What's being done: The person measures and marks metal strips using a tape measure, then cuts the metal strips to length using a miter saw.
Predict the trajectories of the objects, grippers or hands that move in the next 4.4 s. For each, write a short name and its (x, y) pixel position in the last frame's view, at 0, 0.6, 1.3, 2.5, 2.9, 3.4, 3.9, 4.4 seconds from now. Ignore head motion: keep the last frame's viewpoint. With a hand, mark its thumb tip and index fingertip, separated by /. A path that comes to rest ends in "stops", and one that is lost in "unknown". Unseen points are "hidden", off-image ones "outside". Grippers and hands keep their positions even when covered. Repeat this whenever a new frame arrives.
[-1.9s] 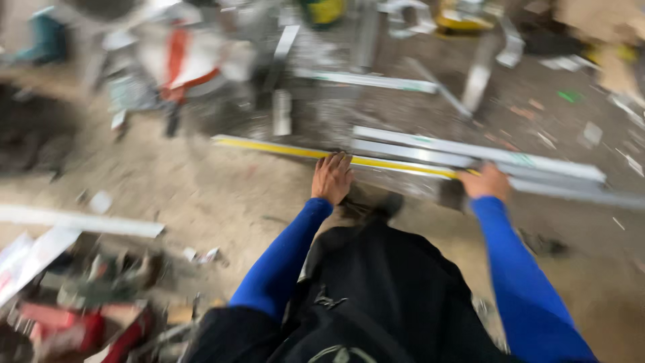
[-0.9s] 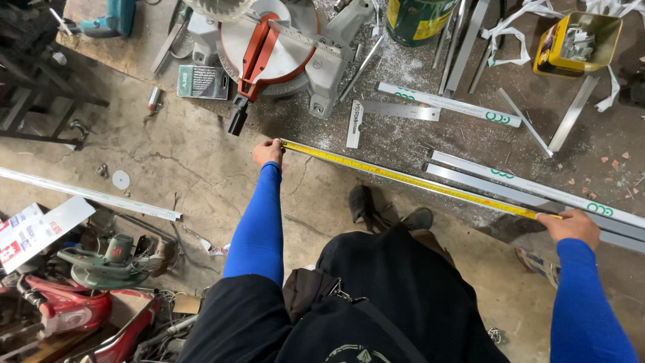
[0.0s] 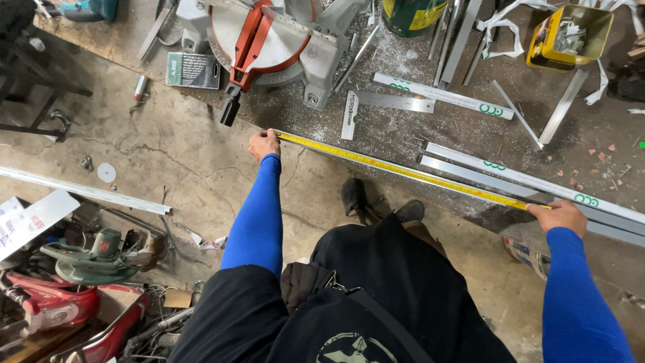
yellow tape measure: (413, 174) (410, 174) (413, 175) (412, 172) (414, 167) (410, 162) (429, 171) (446, 170)
long aluminum strip: (459, 190) (460, 189) (462, 192) (461, 188) (475, 188) (502, 189) (536, 198) (616, 208)
left hand: (270, 129)/(270, 135) (268, 128)/(269, 134) (271, 129)/(269, 134) (271, 126)/(268, 130) (271, 119)/(264, 122) (406, 180)/(410, 167) (486, 204)/(491, 182) (494, 220)/(505, 179)
right hand: (525, 203)/(550, 204) (523, 205)/(547, 204) (525, 205)/(549, 207) (527, 202)/(551, 202) (528, 196)/(554, 204) (536, 193)/(557, 192) (543, 194)/(564, 193) (550, 189)/(576, 187)

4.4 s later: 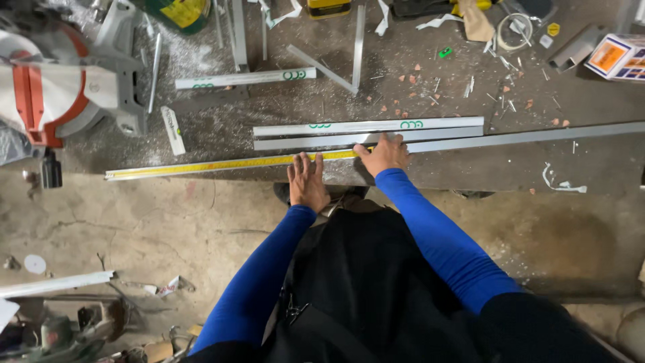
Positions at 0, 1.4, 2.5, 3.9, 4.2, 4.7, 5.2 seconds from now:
yellow tape measure: (257, 162) (260, 165) (262, 166) (276, 169) (261, 165) (246, 173) (240, 178)
long aluminum strip: (413, 147) (410, 159) (409, 152) (416, 159) (417, 158) (427, 144) (450, 141)
white metal strip with green logos: (368, 126) (380, 99) (372, 113) (387, 117) (380, 119) (364, 132) (364, 132)
short plain aluminum strip: (367, 138) (380, 110) (372, 123) (386, 127) (380, 130) (355, 146) (355, 146)
right hand: (355, 149)/(384, 137) (403, 116)/(399, 94) (397, 132)/(392, 118) (412, 137)/(411, 111) (409, 138)/(409, 112) (265, 130)/(260, 119) (235, 102)/(227, 99)

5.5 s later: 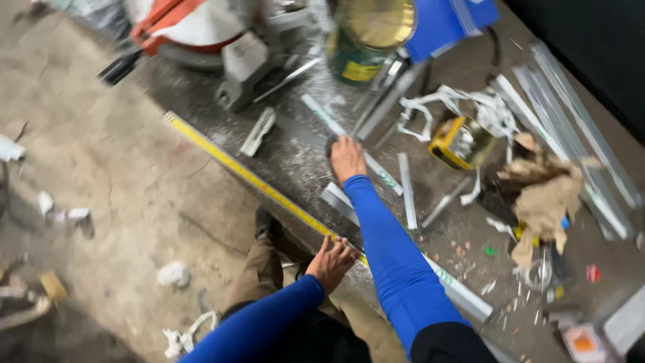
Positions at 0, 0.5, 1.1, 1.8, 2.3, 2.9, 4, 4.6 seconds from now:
yellow tape measure: (277, 197) (297, 214) (285, 229) (295, 227) (295, 210) (289, 207) (293, 215) (302, 221)
long aluminum strip: (494, 351) (442, 308) (425, 325) (421, 313) (353, 252) (352, 254) (356, 259) (332, 244)
left hand: (343, 269)/(358, 250) (345, 268)/(359, 246) (336, 283)/(348, 263) (255, 213)/(258, 203) (162, 126)/(157, 120) (164, 123)/(160, 121) (161, 129)/(159, 124) (172, 127)/(172, 126)
right hand: (338, 150)/(339, 149) (376, 223)/(379, 219) (364, 280)/(368, 275) (363, 265)/(376, 267) (370, 251)/(389, 250) (368, 255)/(387, 255) (371, 262)/(386, 260) (372, 264)/(388, 264)

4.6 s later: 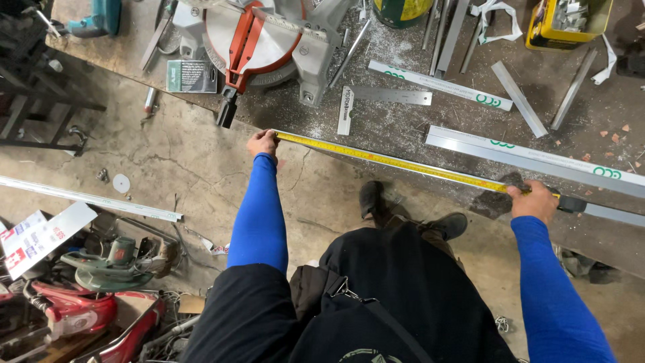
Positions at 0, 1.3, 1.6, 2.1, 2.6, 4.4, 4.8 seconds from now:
yellow tape measure: (418, 168) (417, 160) (404, 162) (422, 165) (433, 161) stops
long aluminum strip: (459, 179) (496, 181) (492, 183) (507, 183) (608, 201) stops
left hand: (272, 128)/(271, 128) (293, 124)/(275, 119) (442, 191)/(447, 179) (492, 204)/(496, 174) (491, 212)/(502, 173) stops
right hand: (508, 187)/(527, 181) (511, 180)/(527, 174) (511, 180)/(528, 173) (514, 180)/(525, 178) (535, 163)/(530, 157) (511, 172)/(508, 172) (511, 172)/(508, 173)

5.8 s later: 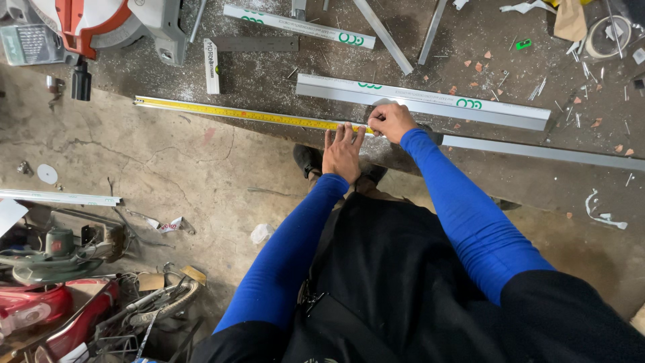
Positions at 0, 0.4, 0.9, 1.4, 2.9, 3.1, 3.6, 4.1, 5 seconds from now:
long aluminum strip: (448, 141) (449, 140) (445, 143) (370, 134) (352, 133) (362, 132) (368, 129) stops
left hand: (352, 157)/(361, 124) (353, 157)/(361, 124) (350, 159)/(360, 125) (316, 143)/(317, 122) (136, 99)/(134, 97) (136, 98)/(135, 97) (131, 103)/(132, 100) (266, 117)/(265, 110) (349, 148)/(358, 121)
right hand: (371, 122)/(371, 123) (375, 113)/(375, 114) (376, 125)/(383, 118) (377, 131)/(391, 120) (381, 132)/(395, 124) (384, 129)/(398, 120) (383, 124)/(398, 115) (380, 127)/(394, 118) (377, 126)/(389, 120)

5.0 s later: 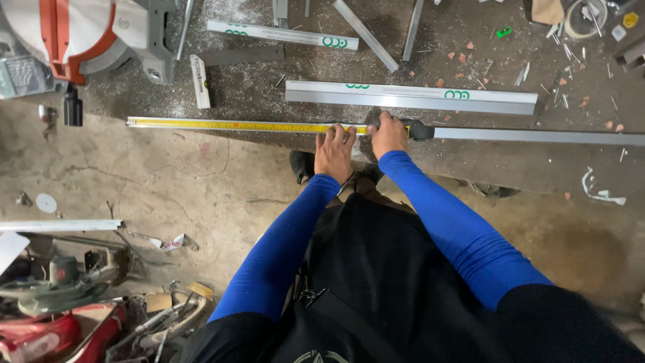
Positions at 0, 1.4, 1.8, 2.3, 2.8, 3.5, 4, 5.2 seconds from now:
yellow tape measure: (284, 127) (305, 79) (389, 42) (400, 37) stops
long aluminum strip: (365, 132) (400, 132) (385, 135) (386, 135) (382, 135) (380, 145) (382, 147) (375, 142)
metal try square: (224, 57) (224, 57) (224, 57) (226, 58) (231, 61) (332, 146) (356, 145) (361, 153)
left hand: (345, 151)/(351, 124) (347, 153)/(347, 129) (320, 135)/(317, 122) (214, 87)/(194, 86) (211, 85)/(200, 89) (303, 135)/(297, 130) (342, 124)/(353, 114) (346, 149)/(364, 138)
right hand: (370, 127)/(382, 120) (432, 119)/(444, 100) (496, 95)/(513, 80) (432, 126)/(431, 122) (386, 144)/(394, 129) (385, 153)/(389, 143) (389, 154)/(393, 145) (380, 142)/(377, 139)

